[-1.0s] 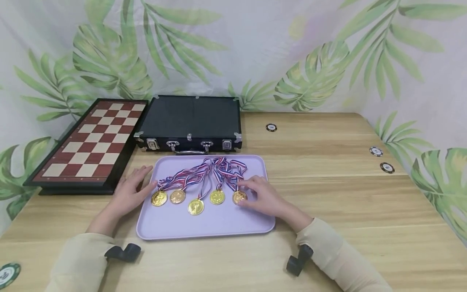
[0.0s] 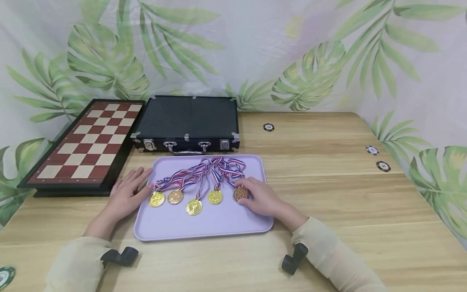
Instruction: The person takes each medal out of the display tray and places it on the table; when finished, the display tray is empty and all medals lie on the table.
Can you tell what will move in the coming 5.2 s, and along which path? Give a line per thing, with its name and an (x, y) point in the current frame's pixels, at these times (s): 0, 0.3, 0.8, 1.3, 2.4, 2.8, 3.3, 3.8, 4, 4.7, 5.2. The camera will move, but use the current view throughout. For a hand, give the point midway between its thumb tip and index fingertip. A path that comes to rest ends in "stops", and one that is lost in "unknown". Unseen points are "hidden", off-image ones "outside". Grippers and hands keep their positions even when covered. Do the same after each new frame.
bronze medal with striped ribbon: (241, 194) (244, 191) (291, 152) (305, 135) (283, 169) (282, 179) (281, 182) stops
right hand: (227, 193) (233, 189) (278, 151) (293, 131) (270, 167) (269, 177) (268, 178) (226, 184) (207, 196) (206, 195) (210, 196)

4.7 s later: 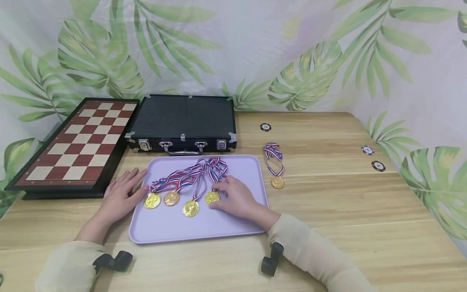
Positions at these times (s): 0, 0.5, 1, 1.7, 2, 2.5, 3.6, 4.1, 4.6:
gold medal with striped ribbon: (212, 198) (217, 197) (220, 194) (249, 167) (291, 154) (322, 140) (297, 173) (295, 182) (293, 183)
right hand: (203, 196) (208, 197) (208, 194) (239, 162) (281, 151) (313, 136) (287, 169) (286, 178) (266, 170)

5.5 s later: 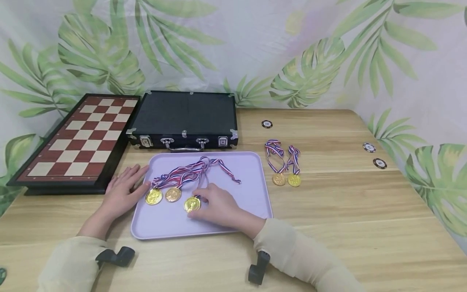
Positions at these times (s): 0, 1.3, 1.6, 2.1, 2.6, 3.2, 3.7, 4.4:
gold medal with striped ribbon: (192, 205) (251, 174) (295, 156) (344, 140) (331, 109) (312, 161) (312, 179) (312, 180)
right hand: (183, 203) (241, 173) (285, 155) (335, 138) (318, 110) (301, 159) (301, 177) (278, 161)

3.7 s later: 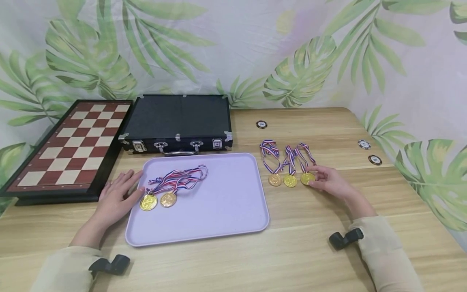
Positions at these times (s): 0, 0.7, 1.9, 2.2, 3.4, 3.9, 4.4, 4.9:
bronze medal with striped ribbon: (168, 200) (168, 200) (169, 201) (174, 205) (202, 188) (253, 163) (324, 139) (374, 118)
right hand: (297, 176) (273, 161) (159, 203) (163, 206) (190, 186) (240, 163) (314, 137) (364, 115)

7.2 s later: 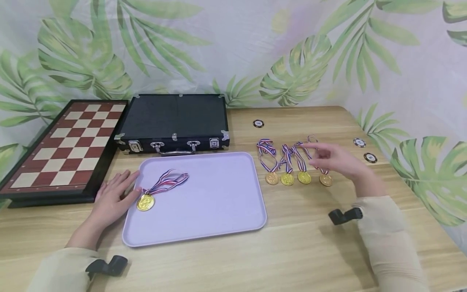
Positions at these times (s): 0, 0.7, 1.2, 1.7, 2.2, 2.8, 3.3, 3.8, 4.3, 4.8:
gold medal with striped ribbon: (145, 203) (145, 203) (145, 201) (149, 193) (158, 192) (175, 189) (226, 160) (331, 134) (388, 128) (368, 110)
right hand: (294, 155) (160, 188) (139, 200) (137, 193) (148, 193) (163, 188) (216, 160) (321, 130) (376, 126) (356, 109)

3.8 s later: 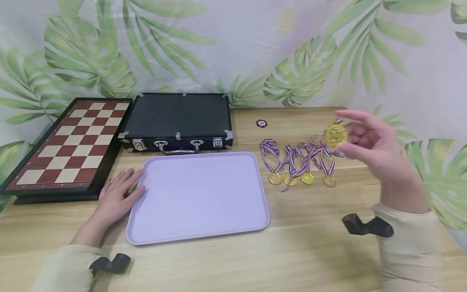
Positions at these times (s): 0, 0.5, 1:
gold medal with striped ribbon: (336, 135) (394, 129) (373, 112)
right hand: (326, 131) (382, 127) (361, 110)

